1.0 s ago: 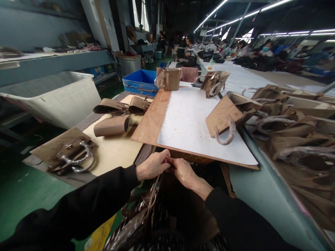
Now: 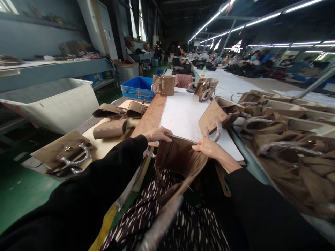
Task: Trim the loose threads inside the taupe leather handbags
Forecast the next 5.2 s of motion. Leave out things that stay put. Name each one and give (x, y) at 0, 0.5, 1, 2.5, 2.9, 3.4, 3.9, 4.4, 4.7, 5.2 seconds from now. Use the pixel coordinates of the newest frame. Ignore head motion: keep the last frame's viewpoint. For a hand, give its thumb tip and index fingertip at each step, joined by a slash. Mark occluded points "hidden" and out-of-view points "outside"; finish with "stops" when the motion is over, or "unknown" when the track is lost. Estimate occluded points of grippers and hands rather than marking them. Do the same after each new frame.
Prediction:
taupe leather handbag: (179, 164) (166, 190) (166, 187) (164, 190) (164, 189) stops
left hand: (172, 142)/(175, 141) (158, 172)/(164, 169) (166, 165)/(171, 162) (171, 167)/(173, 168) (171, 166)/(172, 168) (172, 165)/(173, 168) (171, 165)/(172, 167) (171, 165)/(174, 162) (169, 163)/(173, 160) (163, 165)/(164, 163)
right hand: (194, 146)/(199, 152) (186, 177)/(190, 186) (185, 175)/(188, 182) (181, 176)/(183, 176) (180, 169)/(182, 175) (180, 168)/(180, 170) (178, 167)/(179, 171) (176, 165)/(174, 167) (175, 165)/(174, 167) (171, 166)/(174, 169)

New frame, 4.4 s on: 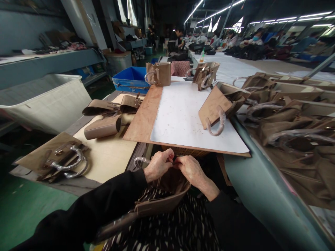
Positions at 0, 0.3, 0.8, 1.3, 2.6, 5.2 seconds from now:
taupe leather handbag: (164, 192) (164, 192) (163, 191) (163, 191) (165, 192) (93, 100)
left hand: (169, 165)/(172, 161) (167, 163)/(172, 159) (161, 165)/(162, 163) (162, 165)/(163, 166) (163, 167)/(165, 168) (136, 126)/(135, 125)
right hand: (175, 164)/(173, 167) (174, 164)/(172, 167) (170, 166)/(172, 168) (166, 164)/(169, 170) (166, 166)/(168, 171) (221, 152)/(218, 150)

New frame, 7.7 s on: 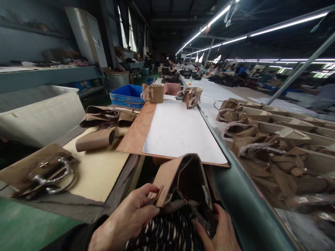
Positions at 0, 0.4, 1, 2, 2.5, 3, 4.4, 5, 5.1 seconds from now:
taupe leather handbag: (181, 187) (167, 186) (161, 174) (153, 203) (154, 205) (154, 203) stops
left hand: (159, 207)/(161, 195) (158, 212)/(155, 200) outside/(181, 236) (149, 175)/(149, 178) (152, 175)/(151, 179) (150, 176)/(155, 173) (152, 181)/(166, 180) stops
right hand: (201, 218)/(216, 205) (181, 201)/(184, 186) (170, 177)/(164, 163) (166, 191)/(157, 182) (165, 178)/(162, 174) (166, 175)/(167, 181) stops

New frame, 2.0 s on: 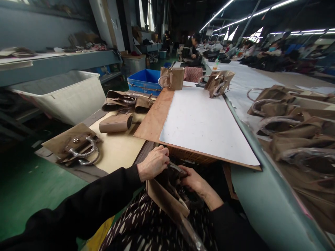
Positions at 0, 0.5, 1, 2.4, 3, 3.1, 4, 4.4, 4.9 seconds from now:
taupe leather handbag: (167, 192) (170, 193) (170, 191) (171, 190) (169, 191) (169, 191) (170, 189) (170, 190) (175, 189)
left hand: (167, 166)/(166, 169) (169, 166)/(168, 169) (167, 167)/(172, 165) (169, 172)/(185, 174) stops
right hand: (183, 185)/(174, 174) (183, 172)/(179, 167) (184, 168)/(185, 175) (185, 170)/(185, 177) (185, 170)/(185, 177) (185, 170)/(185, 177) (181, 174)/(177, 171) (185, 171)/(181, 174) (198, 177)/(193, 178)

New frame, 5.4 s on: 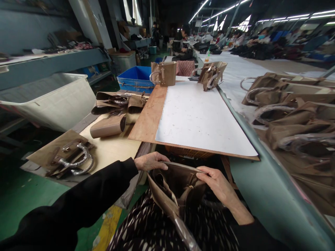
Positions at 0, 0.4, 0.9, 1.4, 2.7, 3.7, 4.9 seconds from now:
left hand: (168, 170)/(173, 168) (169, 169)/(173, 169) (170, 168)/(171, 171) (171, 169)/(172, 173) (171, 169)/(172, 172) (171, 169)/(172, 172) (167, 161)/(168, 165)
right hand: (199, 174)/(195, 176) (199, 174)/(193, 173) (200, 174)/(194, 173) (196, 175)/(194, 172) (180, 168)/(181, 173) (198, 171)/(196, 177) (196, 173)/(193, 170)

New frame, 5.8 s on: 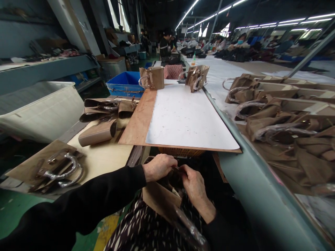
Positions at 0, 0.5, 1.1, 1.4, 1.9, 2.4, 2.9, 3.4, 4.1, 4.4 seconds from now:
left hand: (171, 167)/(174, 170) (171, 166)/(173, 169) (171, 166)/(174, 169) (171, 165)/(172, 168) (171, 164)/(173, 167) (172, 165)/(173, 167) (173, 165)/(175, 166) (163, 163)/(165, 163) (153, 162)/(159, 155) (157, 161)/(153, 159)
right hand: (184, 173)/(178, 173) (183, 172)/(179, 172) (181, 171)/(179, 171) (179, 170)/(177, 168) (179, 167)/(177, 168) (180, 166)/(177, 168) (177, 167)/(173, 167) (178, 167)/(177, 171) (167, 163)/(168, 165) (167, 164)/(168, 168)

